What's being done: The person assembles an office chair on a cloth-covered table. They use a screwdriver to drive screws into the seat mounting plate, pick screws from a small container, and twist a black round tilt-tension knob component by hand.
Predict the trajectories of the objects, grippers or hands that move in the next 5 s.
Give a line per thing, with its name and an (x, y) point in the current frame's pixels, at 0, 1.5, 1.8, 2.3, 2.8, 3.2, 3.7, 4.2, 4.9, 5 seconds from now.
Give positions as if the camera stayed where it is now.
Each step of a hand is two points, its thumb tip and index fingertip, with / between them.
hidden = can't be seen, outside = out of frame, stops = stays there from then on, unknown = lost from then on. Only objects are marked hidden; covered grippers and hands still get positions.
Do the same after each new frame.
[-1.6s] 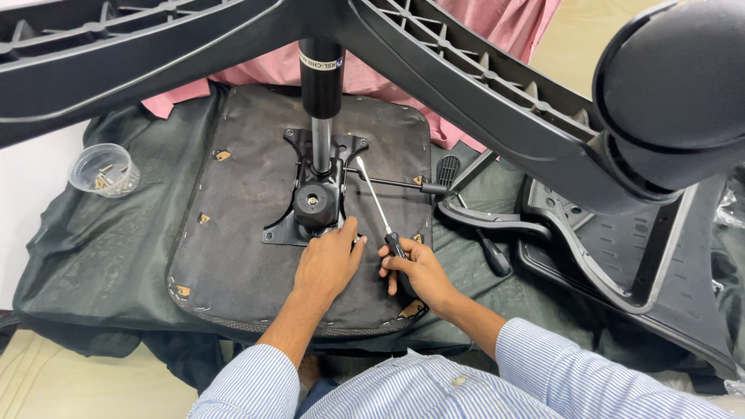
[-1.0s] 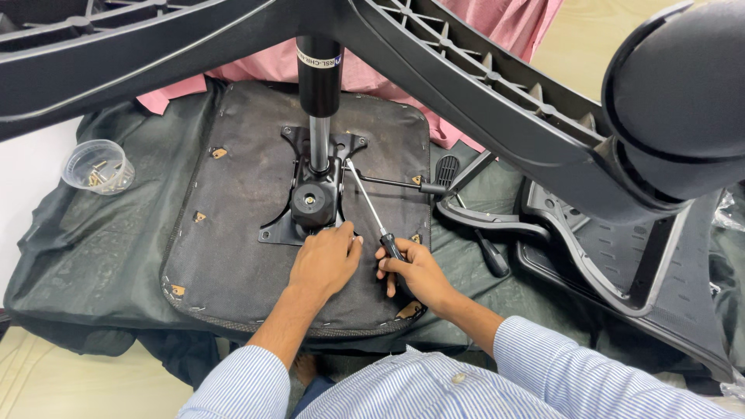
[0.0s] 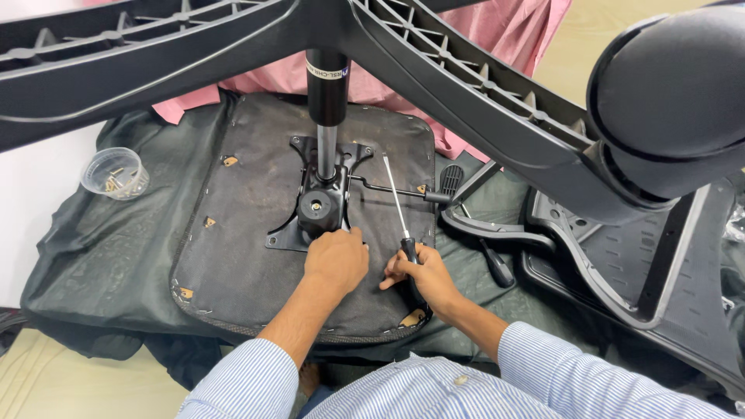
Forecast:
left hand: (367, 244)/(351, 245) (365, 246)/(352, 244) (365, 252)/(364, 245) (373, 255)/(369, 241) (370, 246)/(352, 249) (367, 248)/(360, 240) (363, 251)/(363, 242) (366, 244)/(353, 246) (375, 251)/(359, 241) (365, 249)/(364, 238)

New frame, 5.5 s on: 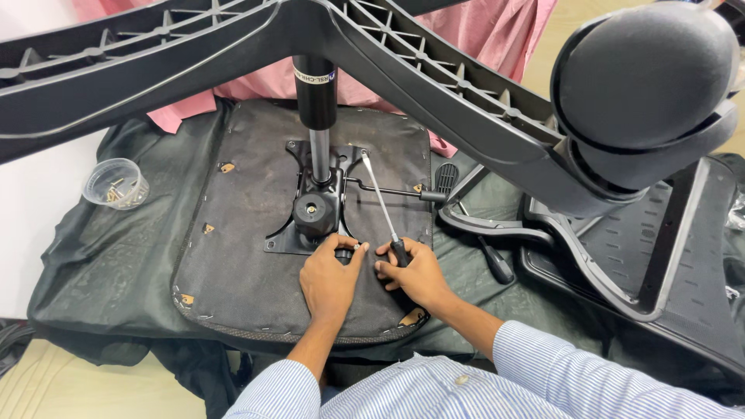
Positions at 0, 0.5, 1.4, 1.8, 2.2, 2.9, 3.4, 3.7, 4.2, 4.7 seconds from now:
long flat-head screwdriver with black handle: (393, 235) (377, 232) (378, 232) (376, 232) (396, 229) (438, 228) (442, 242) stops
short screwdriver with thick black handle: (489, 251) (489, 251) (489, 251) (489, 251) (489, 251) (489, 251) (489, 251) (489, 251) (475, 267) (483, 287)
small silver screw: (360, 246) (359, 241) (121, 186) hidden hidden hidden hidden hidden hidden hidden
left hand: (364, 246)/(351, 247) (363, 241)/(349, 248) (107, 170)/(120, 187) (172, 200)/(167, 188) (344, 238)/(288, 207) (341, 225)/(281, 205) (330, 234)/(271, 213) (391, 277)/(376, 244) (452, 302)/(461, 275) (456, 298)/(461, 298)
right hand: (376, 266)/(378, 255) (379, 255)/(388, 246) (380, 255)/(386, 248) (380, 256)/(386, 245) (397, 253)/(400, 249) (424, 246)/(424, 239) (440, 279)/(448, 251) (449, 263)/(447, 243) (473, 299)/(485, 266) (478, 300)/(487, 298)

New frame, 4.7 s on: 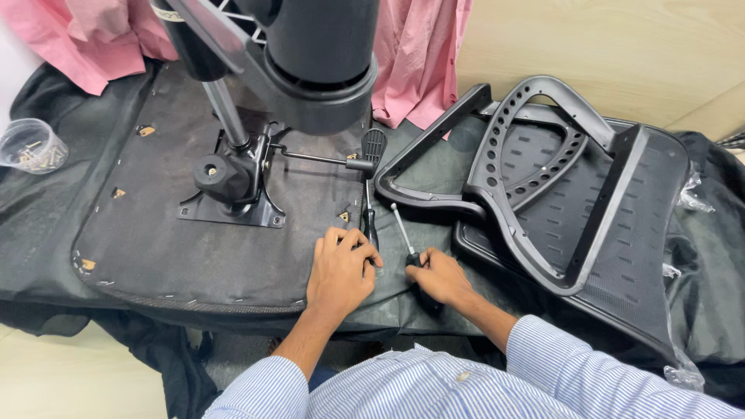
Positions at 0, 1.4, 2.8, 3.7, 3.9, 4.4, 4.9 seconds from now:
short screwdriver with thick black handle: (414, 258) (272, 216) (279, 216) (280, 217) (284, 217) (313, 208) (322, 213)
black five-leg chair base with casters: (239, 41) (239, 41) outside outside outside outside outside
left hand: (369, 264)/(375, 264) (206, 234)/(216, 229) outside outside outside (210, 180)/(209, 147) (220, 217)/(207, 163)
right hand: (409, 271)/(421, 270) (267, 231)/(267, 230) (263, 224)/(267, 230) (262, 223)/(267, 230) (260, 224)/(273, 228) (296, 223)/(305, 213) (311, 227)/(334, 208)

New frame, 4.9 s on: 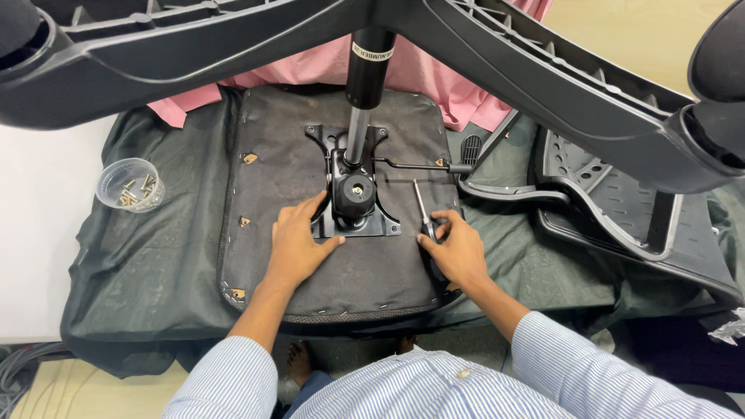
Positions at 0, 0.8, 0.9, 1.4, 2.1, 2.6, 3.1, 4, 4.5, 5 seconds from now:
short screwdriver with thick black handle: (427, 226) (414, 200) stops
left hand: (342, 241)/(322, 191) (321, 239)/(314, 212) (322, 238)/(315, 210) (322, 236)/(315, 211) (320, 235)/(305, 212) (319, 238)/(310, 231) stops
right hand: (422, 240)/(436, 220) (383, 240)/(386, 222) (382, 237)/(389, 231) (383, 233)/(394, 217) (400, 225)/(402, 214) (400, 225)/(402, 216) (399, 226)/(399, 216) (400, 222)/(402, 218) stops

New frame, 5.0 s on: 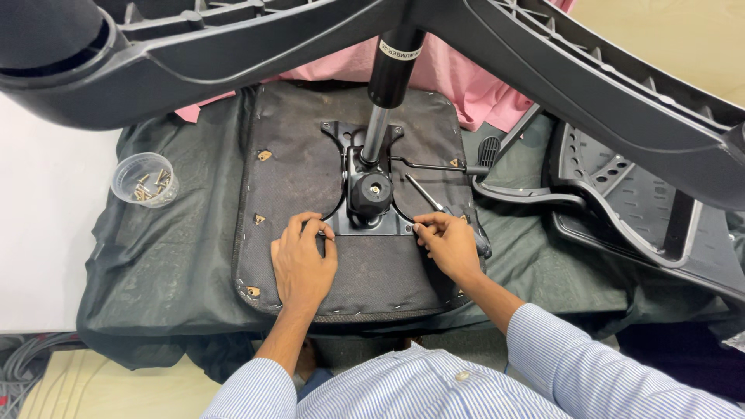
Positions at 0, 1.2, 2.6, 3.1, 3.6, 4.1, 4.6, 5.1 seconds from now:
clear plastic cup of screws: (145, 180) (145, 180) (264, 160) (349, 153) (416, 179) (430, 201) (452, 191) (464, 178)
left hand: (329, 241)/(328, 234) (320, 224)/(319, 220) (268, 184)/(267, 175) (354, 199)/(360, 184) (395, 239)/(414, 220) (414, 253)/(426, 238) (427, 241)/(443, 225) (432, 238)/(454, 217)
right hand: (416, 228)/(415, 222) (412, 227)/(421, 231) (416, 196)/(418, 206) (372, 179)/(373, 171) (405, 221)/(397, 193) (416, 224)/(415, 214) (464, 183)/(455, 170) (485, 167)/(477, 148)

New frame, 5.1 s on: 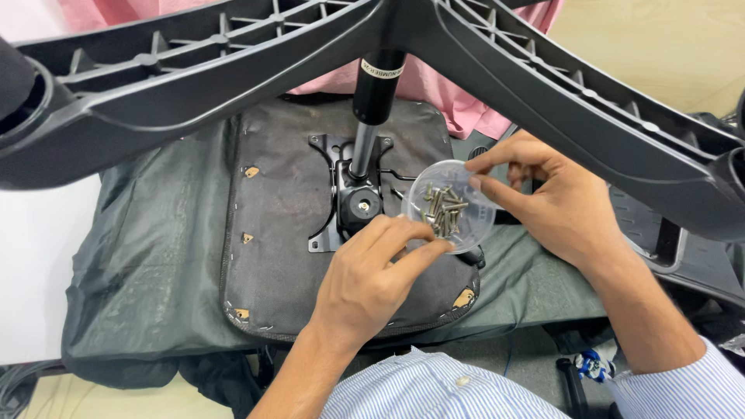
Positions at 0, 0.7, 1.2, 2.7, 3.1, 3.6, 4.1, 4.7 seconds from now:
clear plastic cup of screws: (449, 207) (431, 210) (424, 211) (290, 197) stops
black five-leg chair base with casters: (407, 16) (407, 16) (407, 16) (407, 16) (407, 16) (395, 18) (404, 23) (379, 53)
small silver screw: hidden hidden (412, 216) (471, 226) (444, 254) (437, 268) (453, 271) (430, 286)
left hand: (421, 261)/(442, 241) (420, 265)/(434, 245) (409, 271)/(421, 250) (349, 244)/(355, 231) (448, 263)/(458, 241) (443, 275)/(448, 264) (458, 277)/(463, 270) (434, 288)/(437, 279)
right hand: (474, 187)/(466, 168) (416, 218)/(424, 202) (415, 225)/(425, 216) (482, 221)/(473, 236) (448, 259)/(442, 264) (668, 156)/(589, 164) (628, 189)/(563, 189) (462, 241)/(463, 237)

